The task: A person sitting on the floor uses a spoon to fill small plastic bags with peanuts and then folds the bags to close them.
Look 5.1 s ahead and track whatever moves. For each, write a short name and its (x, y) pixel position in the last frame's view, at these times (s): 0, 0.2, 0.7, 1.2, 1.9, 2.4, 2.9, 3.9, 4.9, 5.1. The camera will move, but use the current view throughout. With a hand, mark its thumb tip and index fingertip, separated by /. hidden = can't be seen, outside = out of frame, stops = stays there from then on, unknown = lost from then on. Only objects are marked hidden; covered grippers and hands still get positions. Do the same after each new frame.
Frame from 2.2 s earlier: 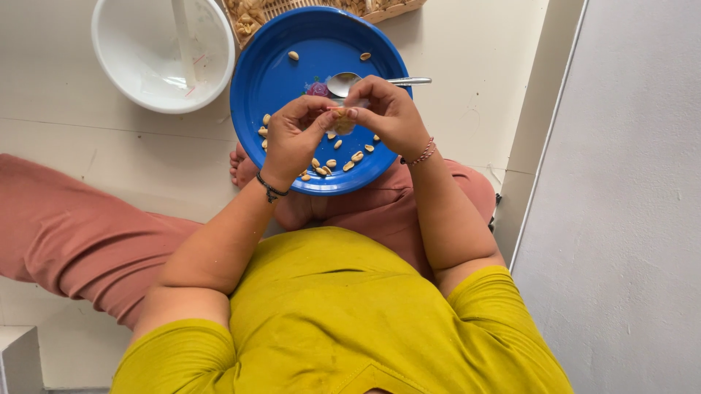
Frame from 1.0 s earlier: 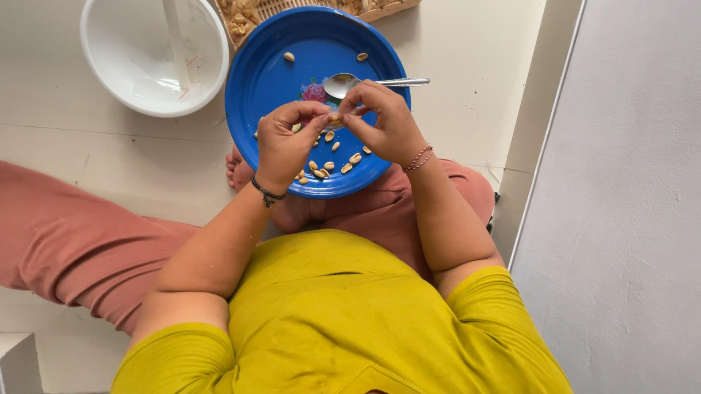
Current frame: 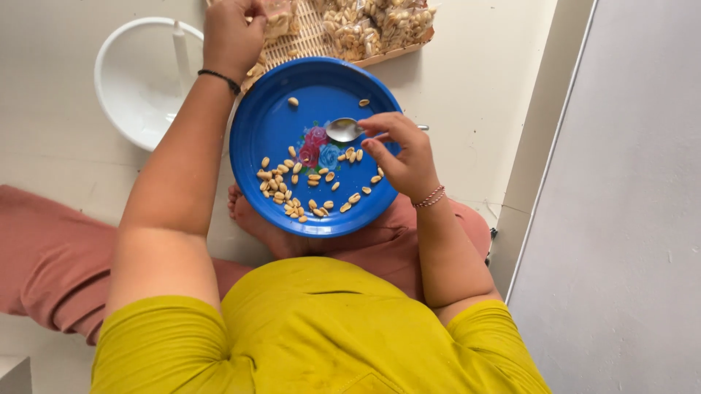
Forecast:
small clear plastic bag: hidden hidden hidden hidden hidden (277, 143) (299, 135) (301, 170) stops
left hand: (260, 19)/(265, 21) (265, 20)/(268, 21) (190, 21)/(188, 18) (169, 107)/(166, 105) (170, 127)/(177, 137) (258, 132)/(266, 130) (287, 144)/(270, 120) (293, 164)/(292, 170) (312, 159)/(302, 146) (307, 163)/(304, 151)
right hand: (363, 142)/(361, 124) (358, 143)/(355, 126) (357, 141)/(352, 127) (359, 136)/(357, 125) (355, 139)/(353, 129) (321, 145)/(312, 130) (324, 138)/(324, 141) (312, 167)/(305, 166) (307, 168)/(292, 158) (307, 170)/(297, 159)

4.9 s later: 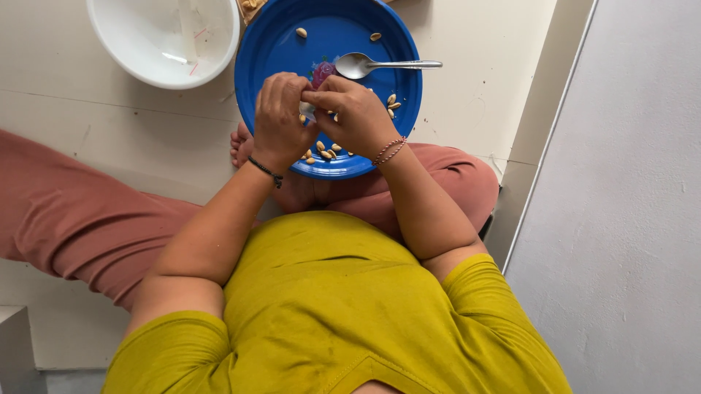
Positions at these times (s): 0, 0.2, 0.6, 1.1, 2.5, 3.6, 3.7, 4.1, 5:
small clear plastic bag: (308, 109) (309, 112) (310, 115) (298, 111) (268, 100) (280, 106) (283, 107) (303, 111) (306, 113)
metal spoon: (383, 65) (383, 65) (383, 65) (383, 65) (328, 60) (351, 96) (370, 90) (410, 42) (369, 133)
left hand: (321, 104)/(310, 86) (315, 108)/(312, 92) (316, 112)/(317, 97) (315, 108)/(301, 101) (294, 92)/(271, 84) (304, 100)/(285, 92) (305, 102)/(287, 94) (321, 109)/(304, 100) (322, 115)/(305, 101)
right hand: (315, 112)/(300, 99) (315, 114)/(305, 101) (317, 117)/(311, 109) (385, 74)/(383, 54) (338, 52)/(335, 55) (359, 86)/(353, 85) (384, 81)/(378, 81) (415, 46)/(419, 43) (380, 133)/(369, 130)

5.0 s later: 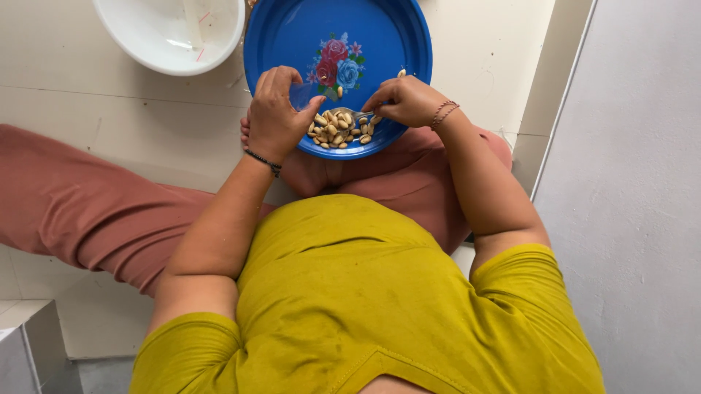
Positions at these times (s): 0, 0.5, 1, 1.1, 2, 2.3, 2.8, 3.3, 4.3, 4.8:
small clear plastic bag: (301, 95) (313, 93) (323, 96) (328, 100) (316, 100) (314, 98) (303, 97) (292, 93) (298, 92) (316, 87)
metal spoon: (368, 113) (381, 94) (367, 89) (349, 91) (321, 100) (430, 35) (412, 67) (365, 83) (376, 59) (356, 62)
left hand: (317, 97)/(299, 83) (321, 97)/(309, 81) (329, 102)/(322, 85) (338, 103)/(327, 84) (336, 98)/(319, 87) (330, 98)/(315, 91) (320, 93)/(303, 86) (310, 86)/(293, 81) (313, 87)/(295, 80) (334, 91)/(317, 76)
right hand: (380, 112)/(368, 110) (390, 101)/(383, 87) (376, 83)/(370, 83) (370, 88)/(355, 87) (326, 108)/(333, 106) (445, 10)/(439, 22) (423, 14)/(421, 35) (369, 43)/(370, 55) (415, 11)/(397, 25) (382, 36)/(372, 39)

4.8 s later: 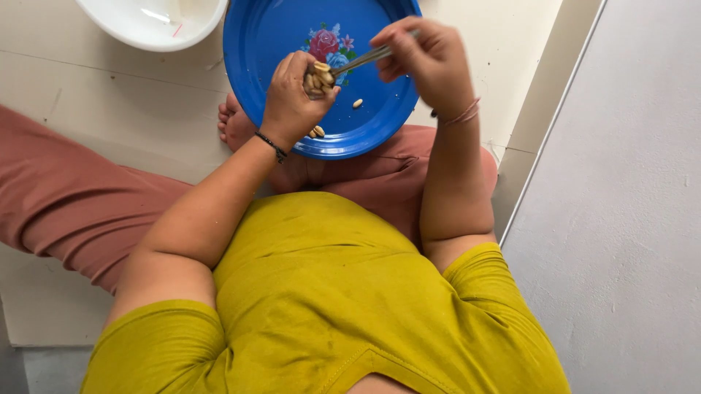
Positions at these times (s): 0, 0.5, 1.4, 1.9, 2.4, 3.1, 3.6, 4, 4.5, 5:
small clear plastic bag: (315, 82) (313, 86) (274, 64) (280, 70) (302, 79) (301, 95) (309, 91) (318, 76) stops
metal spoon: (361, 60) (354, 86) (337, 73) (362, 64) (348, 65) (395, 53) stops
single peanut: hidden hidden hidden hidden hidden hidden hidden hidden (322, 75) (424, 353)
left hand: (333, 88)/(317, 70) (334, 88)/(318, 69) (298, 65)/(278, 49) (302, 70)/(284, 55) (322, 84)/(303, 59) (302, 118)/(313, 32) (314, 113)/(311, 23) (331, 91)/(327, 69) (329, 89)/(329, 76) (321, 86)/(321, 65)
right hand: (390, 38)/(379, 39) (377, 94)/(376, 88) (356, 45)/(349, 52) (401, 22)/(387, 32) (395, 57)/(385, 52) (427, 44)/(436, 33) (326, 97)/(330, 87) (328, 87)/(334, 76) (323, 82)/(323, 69) (456, 323)/(451, 317)

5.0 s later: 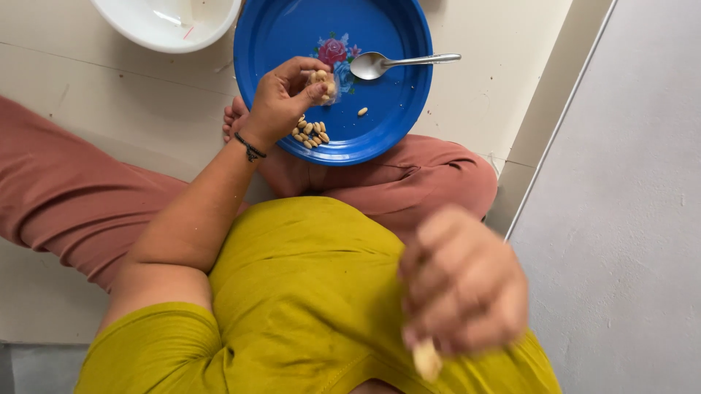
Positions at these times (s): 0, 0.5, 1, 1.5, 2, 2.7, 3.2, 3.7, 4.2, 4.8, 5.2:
small clear plastic bag: (322, 86) (331, 92) (322, 104) (318, 97) (320, 96) (320, 96) (323, 94) (321, 98) (318, 109) (324, 95) (326, 89)
left hand: (326, 91)/(327, 70) (327, 88)/(333, 76) (324, 96)/(326, 89) (318, 89)/(315, 69) (320, 98)/(314, 69) (318, 95)/(311, 71) (316, 92)/(310, 67) (313, 91)/(313, 75) (315, 87)/(312, 83) (320, 85)/(320, 78) (320, 79)/(321, 75)
right hand: (459, 329)/(454, 323) (367, 113)/(372, 95) (333, 86)/(337, 88) (324, 102)/(331, 92) (332, 100)/(331, 92) (329, 99)/(330, 93) (334, 91)/(331, 88) (331, 74)/(334, 91) (331, 87)/(334, 97) (329, 90)/(335, 79) (319, 106)/(324, 89)

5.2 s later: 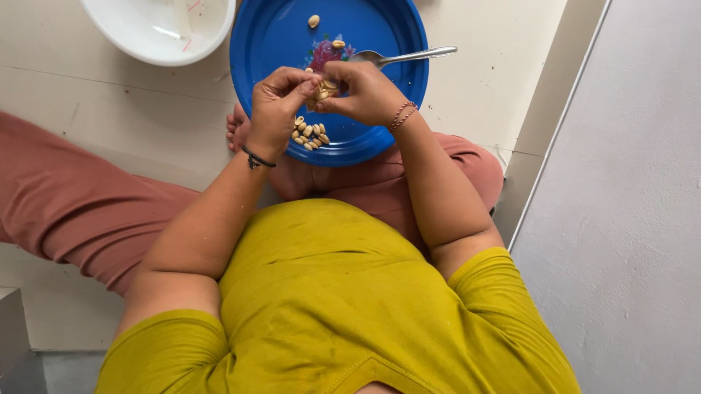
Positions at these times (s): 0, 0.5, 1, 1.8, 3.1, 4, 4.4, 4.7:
small clear plastic bag: (322, 92) (326, 91) (332, 96) outside outside outside hidden hidden
small clear plastic bag: hidden hidden hidden hidden hidden (169, 34) (298, 68) (320, 50)
left hand: (315, 82)/(316, 79) (319, 87)/(319, 78) (331, 90)/(328, 80) outside (181, 27)/(168, 20) (157, 34)/(168, 21) (275, 75)/(282, 63) (302, 56)/(303, 54)
right hand: (316, 109)/(319, 92) (321, 110)/(320, 96) (320, 111)/(333, 103) (339, 117)/(334, 86) (338, 124)/(333, 95) (335, 119)/(330, 92) (317, 77)/(313, 58) (334, 56)/(334, 56)

